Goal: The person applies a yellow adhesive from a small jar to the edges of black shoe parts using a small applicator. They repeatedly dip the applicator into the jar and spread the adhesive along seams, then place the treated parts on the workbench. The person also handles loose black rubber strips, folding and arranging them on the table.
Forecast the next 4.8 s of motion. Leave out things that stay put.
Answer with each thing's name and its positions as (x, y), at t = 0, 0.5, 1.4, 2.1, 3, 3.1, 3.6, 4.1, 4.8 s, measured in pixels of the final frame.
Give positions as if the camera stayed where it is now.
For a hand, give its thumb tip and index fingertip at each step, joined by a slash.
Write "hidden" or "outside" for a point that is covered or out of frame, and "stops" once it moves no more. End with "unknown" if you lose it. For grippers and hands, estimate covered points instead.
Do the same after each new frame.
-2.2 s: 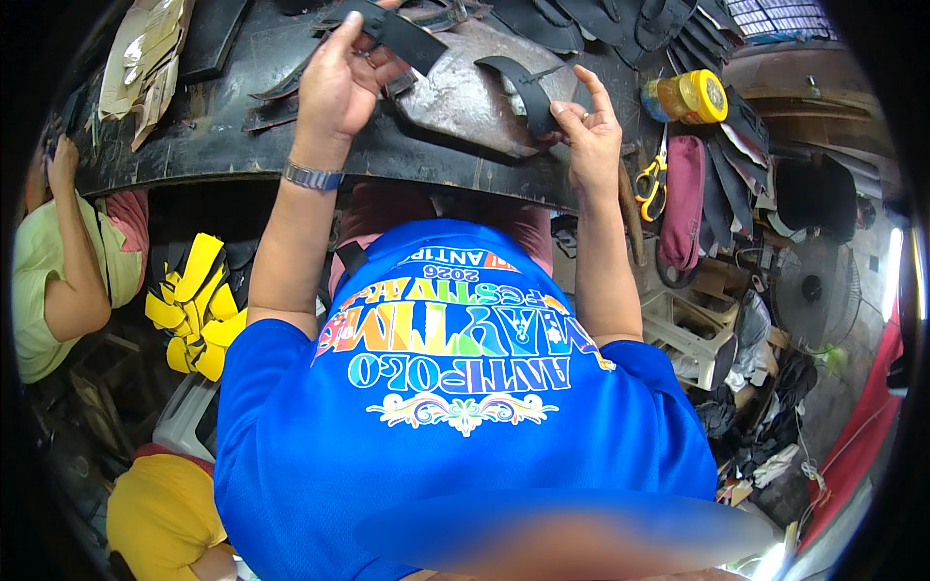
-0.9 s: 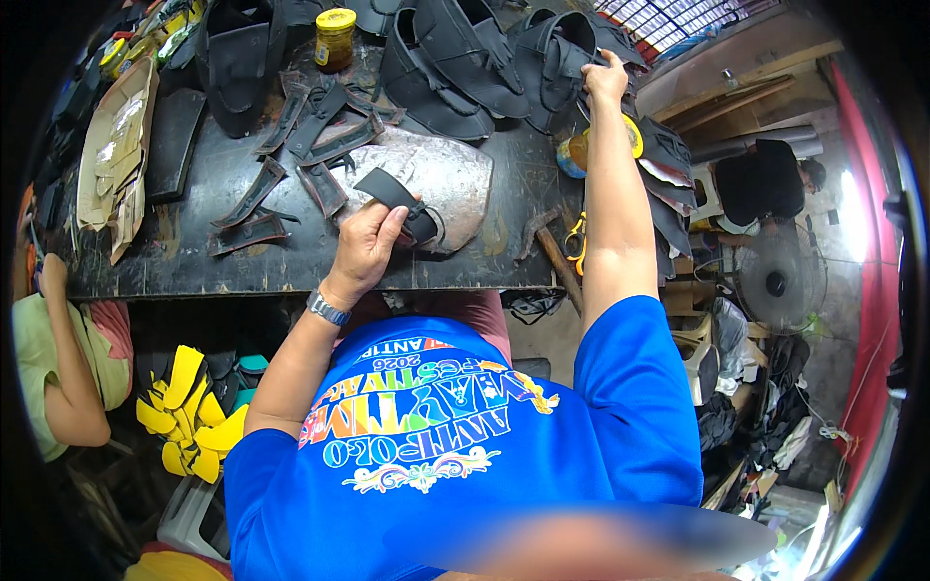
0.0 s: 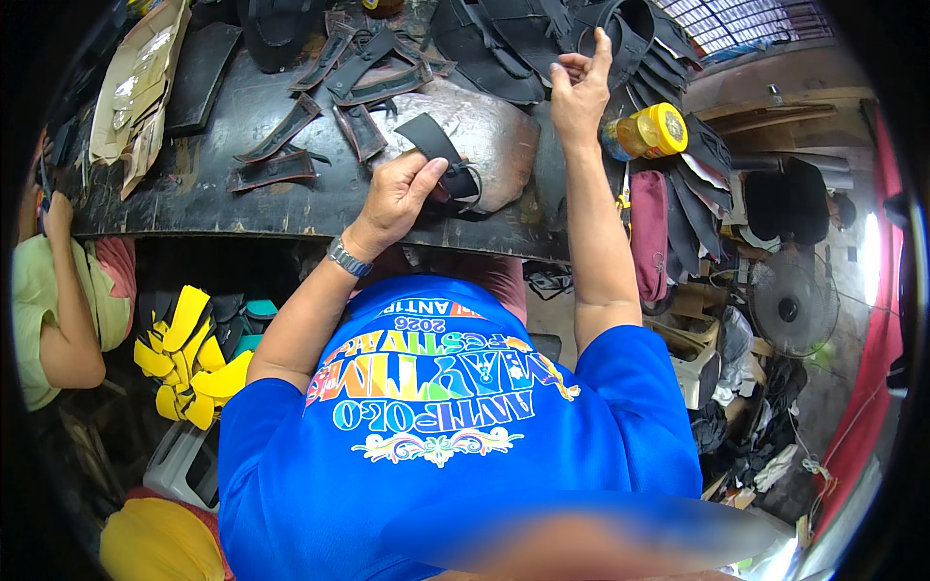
black strip with knotted tie: (440, 153) (439, 155) (449, 151) (401, 143) (421, 155) (437, 156) (456, 152) (544, 107) outside
left hand: (440, 164)/(438, 181) (443, 168)/(440, 178) (447, 167)/(439, 184) (357, 140)/(387, 136) (420, 161)/(435, 159) (429, 171)/(440, 162) (429, 184)/(439, 174) (430, 188)/(440, 179) (423, 197)/(434, 191)
right hand: (554, 67)/(597, 32) (610, 57)/(618, 22) (563, 51)/(595, 18) (406, 77)/(374, 46) (470, 182)/(474, 118) (476, 181)/(486, 118) (484, 174)/(509, 130) (554, 125)/(590, 83) outside

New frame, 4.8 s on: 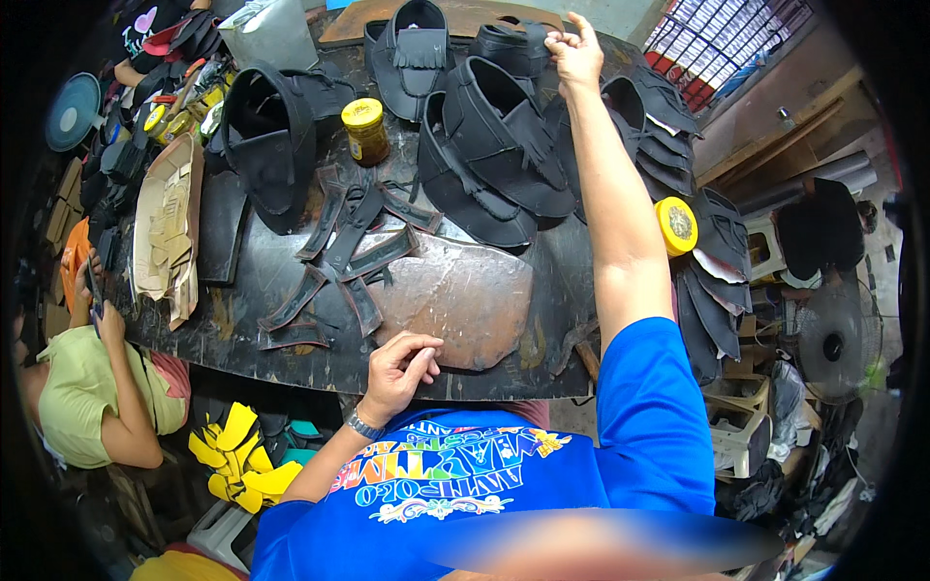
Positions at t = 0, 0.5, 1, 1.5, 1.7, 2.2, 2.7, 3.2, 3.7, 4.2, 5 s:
black strip with knotted tie: (541, 46) (521, 34) (442, 27) (432, 40) (409, 52) hidden hidden hidden hidden hidden hidden
black strip with knotted tie: (294, 301) (294, 301) (294, 301) (294, 301) (294, 301) (294, 301) (294, 301) (288, 303) (309, 243) (335, 278) (497, 246)
left hand: (429, 351)/(438, 344) (432, 352)/(441, 344) (445, 357)/(454, 347) (449, 353)/(457, 345) (449, 352)/(459, 344) (398, 384)/(399, 374) (303, 321)/(290, 298) (290, 315)/(255, 288) (291, 314)/(271, 293) (329, 303)/(327, 281) (322, 330)/(319, 317)
right hand: (538, 44)/(559, 18) (529, 33)/(548, 2) (452, 28)/outside (454, 30)/outside (412, 28)/outside (371, 280)/(343, 221) (345, 269)/(287, 232) (317, 287)/(262, 274) (319, 250)/(326, 175) (341, 285)/(345, 216) (499, 274)/(550, 209)

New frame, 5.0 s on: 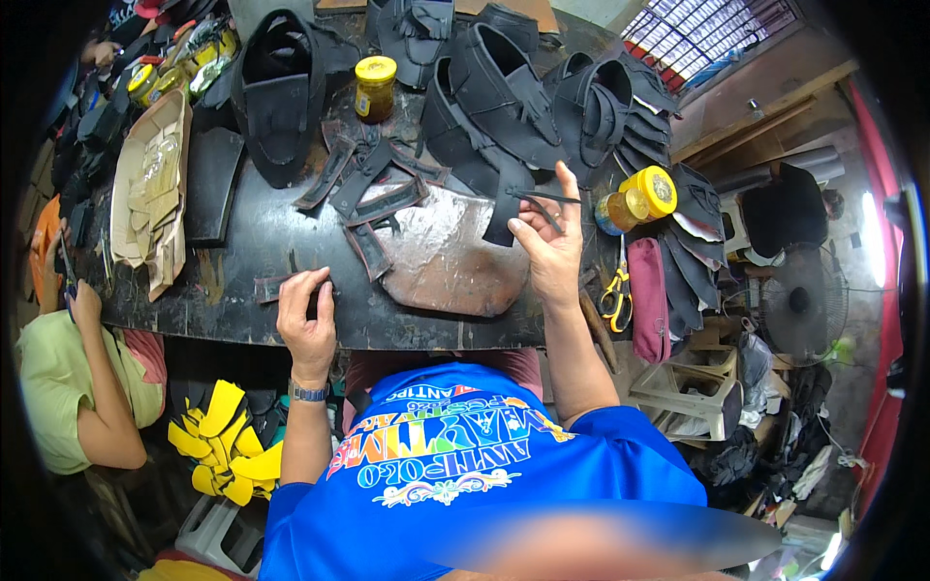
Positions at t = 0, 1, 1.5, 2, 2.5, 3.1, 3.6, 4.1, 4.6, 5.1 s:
black strip with knotted tie: (507, 198) (531, 27) (513, 25) outside (523, 15) (520, 26) hidden hidden hidden hidden
black strip with knotted tie: (273, 289) (273, 289) (273, 289) (273, 289) (273, 289) (273, 289) (273, 289) (304, 281) (306, 274) (373, 283)
left hand: (324, 286)/(322, 272) (320, 287)/(320, 277) (322, 289)/(323, 278) (322, 290)/(324, 280) (322, 295)/(324, 284) (322, 292)/(324, 281) (310, 287)/(305, 272) (312, 298)/(293, 270) (315, 291)/(300, 270) (355, 296)/(369, 271)
right hand: (510, 223)/(557, 165) (531, 26)/(559, 4) (508, 36)/(546, 13) outside (539, 5)/outside (549, 21)/(573, 2) (392, 148)/(395, 73) (400, 279)/(387, 219) (315, 270)/(293, 220) (413, 241)/(406, 197)

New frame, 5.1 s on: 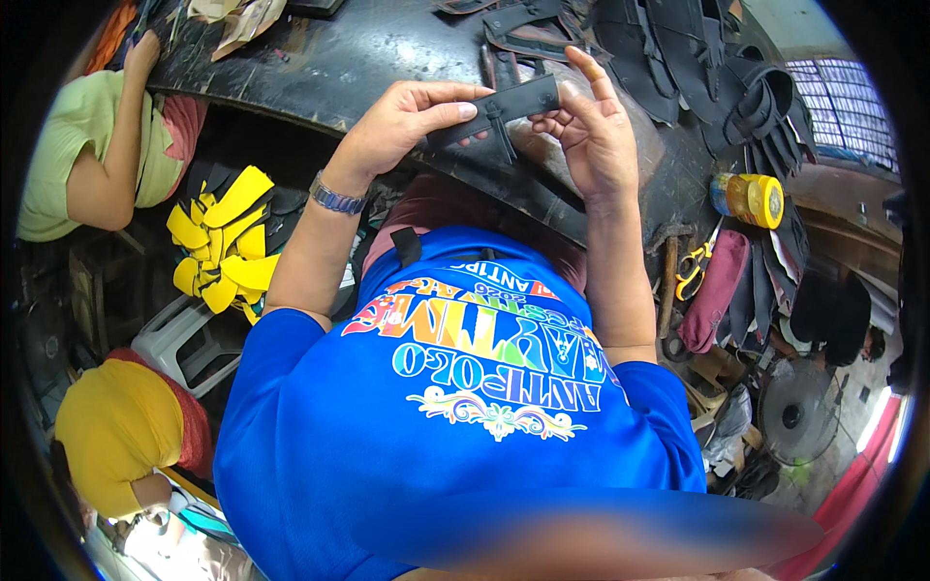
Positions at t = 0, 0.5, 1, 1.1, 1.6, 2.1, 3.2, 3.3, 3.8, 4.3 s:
black strip with knotted tie: (494, 110) (773, 42) outside outside hidden hidden hidden hidden hidden hidden
black strip with knotted tie: (538, 48) (538, 48) (538, 48) (538, 48) (538, 48) (528, 46) (595, 146) (600, 158) (600, 127) (636, 154)
black strip with knotted tie: (524, 15) (524, 15) (524, 15) (524, 15) (524, 15) hidden (561, 60) (552, 47) (542, 57) (542, 57)
left hand: (472, 111)/(495, 97) (459, 98)/(468, 81) (454, 116)/(460, 107) (453, 117)/(460, 107) (463, 107)/(467, 98) (507, 94)/(513, 74) (540, 87)/(555, 75) (525, 77)/(541, 65) (588, 157)/(589, 144) (595, 180)/(604, 159)
right hand: (563, 90)/(567, 51) (799, 68)/(836, 70) outside/(771, 10) (741, 1)/(768, 12) (724, 8)/outside (574, 64)/(548, 21) (619, 190)/(633, 140) (627, 203)/(648, 148) (583, 185)/(638, 139) (645, 159)/(702, 119)

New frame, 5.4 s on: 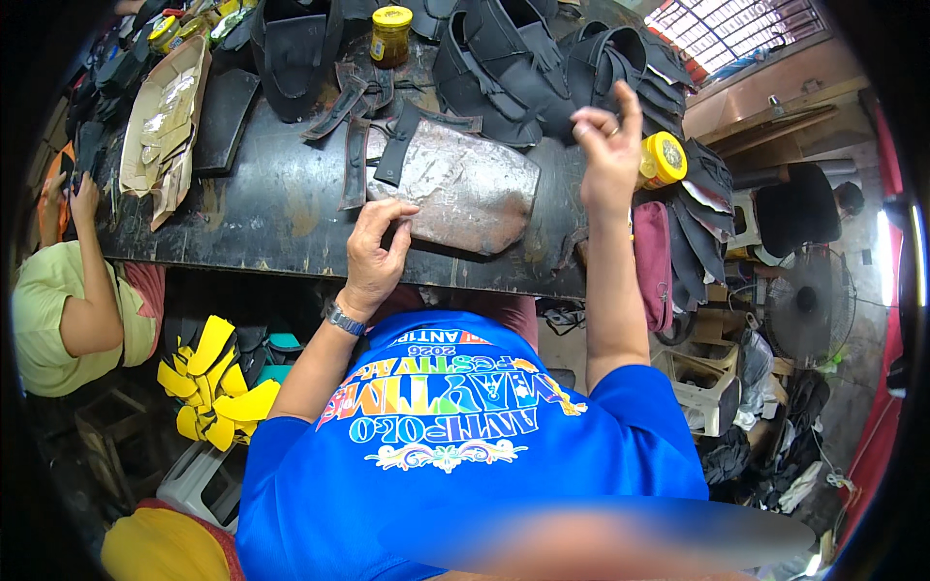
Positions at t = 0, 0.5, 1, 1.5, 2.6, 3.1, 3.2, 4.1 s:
black strip with knotted tie: (559, 113) (571, 55) hidden hidden hidden hidden hidden hidden
black strip with knotted tie: (397, 144) (397, 144) (397, 144) (394, 156) (455, 146) (461, 176) (469, 180) (372, 50)
black strip with knotted tie: (355, 164) (355, 164) (355, 164) (357, 162) (322, 174) stops
black strip with knotted tie: (452, 122) (452, 122) (452, 122) (452, 122) (452, 122) (428, 145) (435, 142) (398, 140)
left hand: (407, 224)/(412, 210) (416, 228)/(422, 221) (375, 205)/(373, 185) (367, 204)/(359, 180) (379, 205)/(378, 185) (431, 128)/(441, 108) (427, 131)/(437, 119) (309, 187)/(311, 164)
right hand: (578, 127)/(619, 86) (554, 65)/(581, 45) (448, 160)/(454, 93) (392, 174)/(406, 99) (493, 137)/(509, 102) (495, 184)/(511, 144) (496, 196)/(514, 149) (404, 66)/(429, 14)

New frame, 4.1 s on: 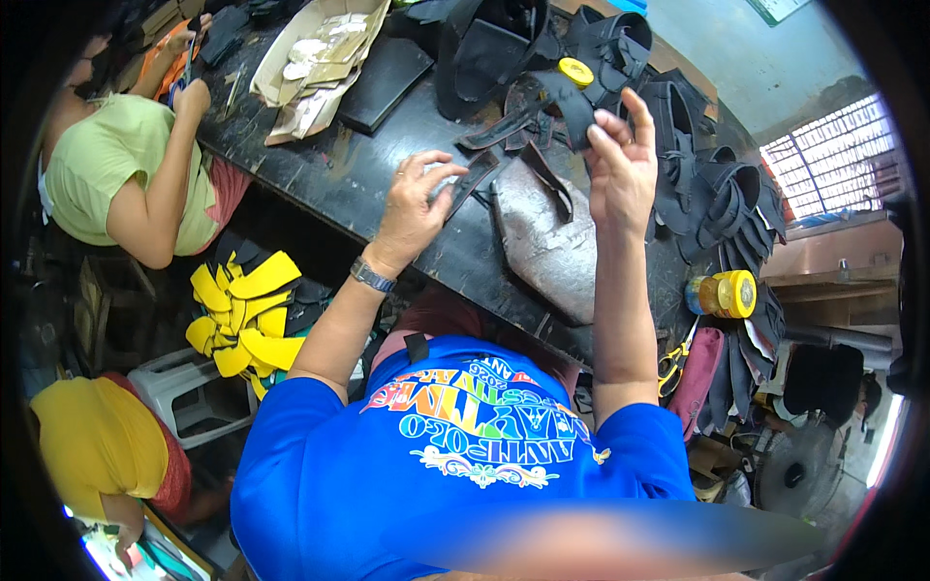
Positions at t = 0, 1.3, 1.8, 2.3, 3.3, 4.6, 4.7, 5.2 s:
black strip with knotted tie: (567, 102) (555, 118) (544, 172) (546, 236) (576, 242) (555, 242) (560, 242) (685, 169)
black strip with knotted tie: (498, 131) (407, 135) (415, 139) stops
left hand: (448, 188)/(462, 169) (443, 152)/(443, 131) (498, 170)/(512, 170) (526, 219)/(535, 214) (513, 264)/(519, 258) stops
right hand: (590, 133)/(623, 95) (570, 114)/(606, 96) (593, 198)/(604, 172) (569, 252)/(599, 202) (581, 261)/(613, 224) (570, 269)/(592, 232) (575, 266)/(603, 230) (695, 160)/(716, 146)

